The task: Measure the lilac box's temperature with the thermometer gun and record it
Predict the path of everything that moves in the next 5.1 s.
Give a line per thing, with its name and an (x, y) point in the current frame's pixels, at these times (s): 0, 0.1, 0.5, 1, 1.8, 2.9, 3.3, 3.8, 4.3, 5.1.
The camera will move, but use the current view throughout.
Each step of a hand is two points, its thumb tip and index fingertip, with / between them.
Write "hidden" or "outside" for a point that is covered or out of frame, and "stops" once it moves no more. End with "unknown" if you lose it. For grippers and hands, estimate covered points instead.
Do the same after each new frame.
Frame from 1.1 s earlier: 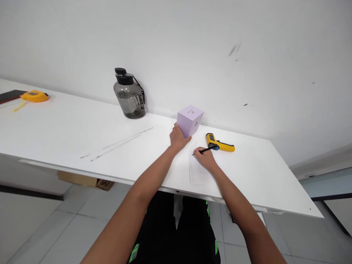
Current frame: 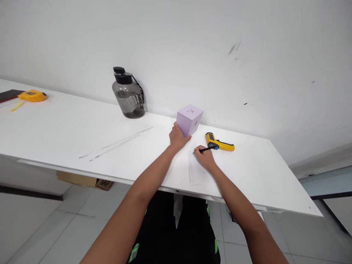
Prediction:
lilac box: (189, 120) (190, 119) (189, 120) (189, 119) (189, 119) (193, 124) (195, 126) (198, 128) (200, 128) (202, 125)
black pen: (205, 149) (205, 149) (205, 149) (201, 156) (192, 154) stops
right hand: (195, 149)/(195, 153) (195, 149)/(195, 154) (194, 150)/(196, 154) (197, 148)/(195, 144) (210, 142)/(213, 137) (216, 140)/(215, 141) (224, 137)/(215, 141) (221, 135)/(212, 142) stops

